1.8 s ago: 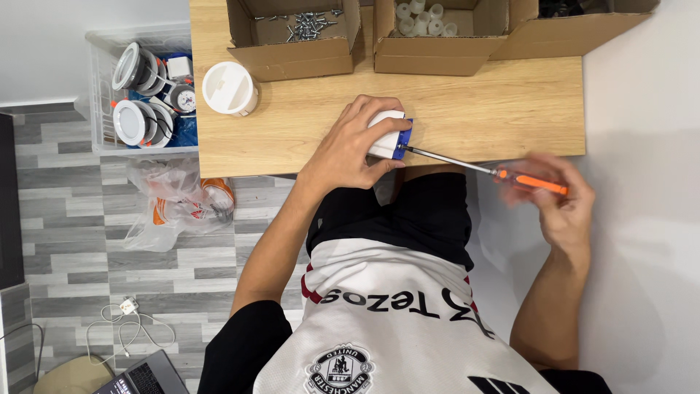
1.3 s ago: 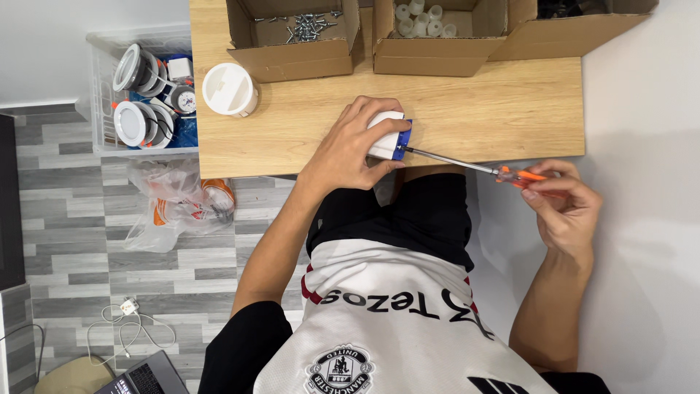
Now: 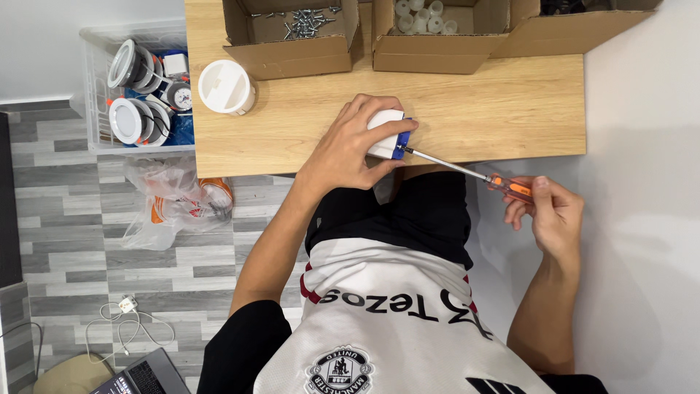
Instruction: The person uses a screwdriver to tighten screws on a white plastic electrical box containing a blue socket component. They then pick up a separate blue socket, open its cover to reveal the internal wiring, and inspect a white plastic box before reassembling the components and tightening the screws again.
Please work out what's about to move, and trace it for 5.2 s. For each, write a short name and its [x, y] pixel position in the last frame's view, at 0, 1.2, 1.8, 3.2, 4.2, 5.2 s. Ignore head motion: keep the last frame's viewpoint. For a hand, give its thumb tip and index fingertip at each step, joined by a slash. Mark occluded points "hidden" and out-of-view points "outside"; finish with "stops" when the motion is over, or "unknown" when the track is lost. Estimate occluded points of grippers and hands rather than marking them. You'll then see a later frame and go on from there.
orange-handled screwdriver: [494, 182] [506, 181] [522, 180] [541, 159] [514, 169] [510, 172]
white plastic box with blue socket: [389, 135] [392, 135] [399, 149] [395, 126] [399, 138] [398, 140]
left hand: [404, 159]/[415, 127] [409, 163]/[416, 124] [419, 146]/[438, 138] [409, 152]/[411, 111] [418, 156]/[415, 136] [401, 155]/[416, 140]
right hand: [539, 179]/[513, 184] [523, 207]/[538, 213] [539, 205]/[556, 215] [600, 174]/[597, 172] [569, 170]/[565, 173] [529, 189]/[551, 171]

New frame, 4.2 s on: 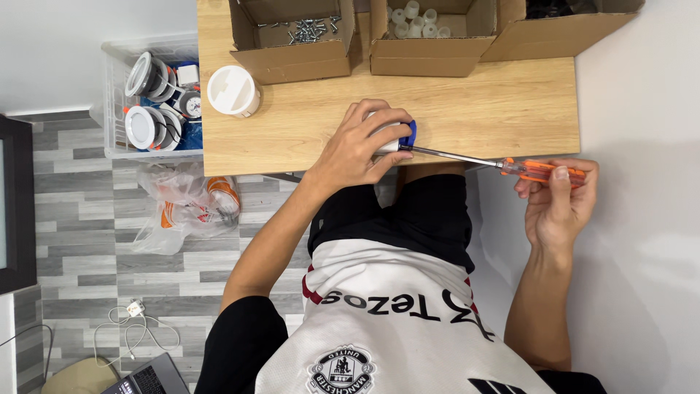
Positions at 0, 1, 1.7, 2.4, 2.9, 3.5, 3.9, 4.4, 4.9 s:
left hand: [411, 152]/[407, 133] [395, 152]/[409, 137] stops
right hand: [560, 166]/[557, 169] [521, 185]/[541, 167] [526, 191]/[550, 183] [529, 190]/[547, 180] [536, 172]/[536, 163] [545, 166]/[527, 177] [532, 187]/[554, 171] [536, 182]/[538, 174] [547, 171]/[533, 187]

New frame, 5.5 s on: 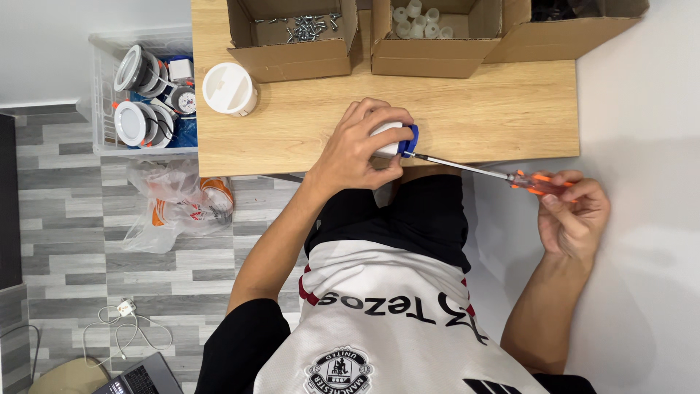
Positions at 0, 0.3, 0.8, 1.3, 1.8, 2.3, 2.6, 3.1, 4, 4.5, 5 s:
orange-handled screwdriver: [516, 178] [518, 180] [486, 171] [498, 177] [505, 180] [517, 189] [536, 176] [516, 174] [501, 175] [499, 170] [495, 177]
left hand: [393, 154]/[410, 139] [399, 156]/[406, 138] [411, 138]/[427, 122] [357, 78]/[359, 85] outside/[328, 0] [414, 163]/[411, 106] [403, 157]/[409, 118] [412, 158]/[407, 134] [407, 157]/[412, 142] stops
right hand: [546, 199]/[565, 202] [544, 199]/[563, 203] [507, 189]/[521, 189] [517, 196]/[526, 195] [523, 198]/[534, 189] [562, 193]/[548, 183] [587, 189]/[577, 184] [571, 185]/[564, 180] [553, 176]/[536, 178] [527, 185]/[544, 179] [531, 168]/[517, 182]

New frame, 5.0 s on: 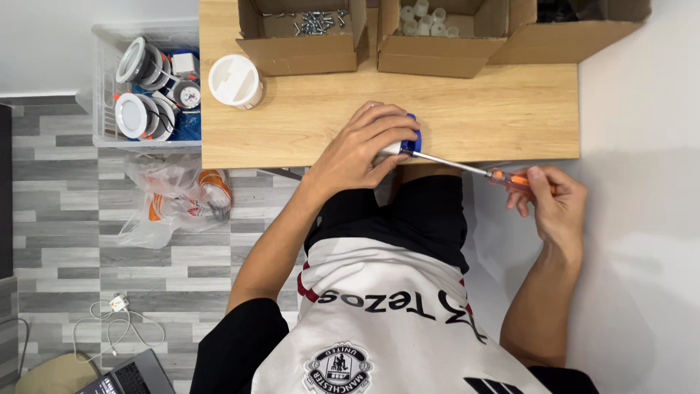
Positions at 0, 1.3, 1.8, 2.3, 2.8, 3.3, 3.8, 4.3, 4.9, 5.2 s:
orange-handled screwdriver: [497, 176] [503, 169] [502, 173] [501, 176] [501, 173] [504, 173] [509, 178] [505, 175] [505, 158] [508, 142]
white plastic box with blue socket: [398, 137] [396, 136] [396, 136] [395, 136] [395, 137] [396, 137] [394, 139] [388, 139] [391, 129] [393, 122]
left hand: [411, 153]/[417, 138] [408, 153]/[416, 138] [408, 153]/[415, 139] [408, 153]/[414, 140] [408, 153]/[413, 140] [399, 154]/[409, 146] [401, 152]/[406, 148] [397, 149]/[398, 148] [399, 143]/[400, 141] [401, 139]/[400, 136]
right hand: [532, 167]/[518, 182] [535, 182]/[537, 164] [525, 190]/[537, 180] [539, 171]/[526, 173] [526, 188]/[535, 164] [533, 187]/[538, 181] [531, 196]/[544, 194] [541, 176]/[535, 177] [541, 148]/[533, 154] [528, 158]/[554, 144]

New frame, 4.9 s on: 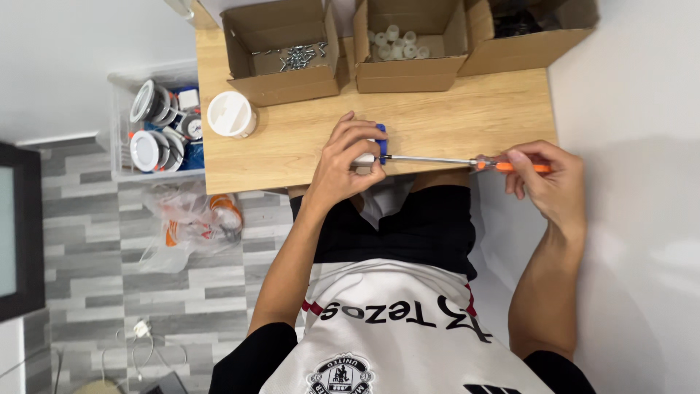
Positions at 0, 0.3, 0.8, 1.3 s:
orange-handled screwdriver: [481, 163] [482, 148] [488, 145] [506, 140]
white plastic box with blue socket: [369, 147] [369, 141] [369, 137] [363, 133]
left hand: [379, 158]/[378, 157] [380, 154]/[378, 151] [381, 147]/[380, 149] [382, 143]/[377, 142]
right hand: [512, 151]/[507, 157] [503, 161]/[524, 147] [514, 141]/[526, 134] [539, 135]/[560, 127]

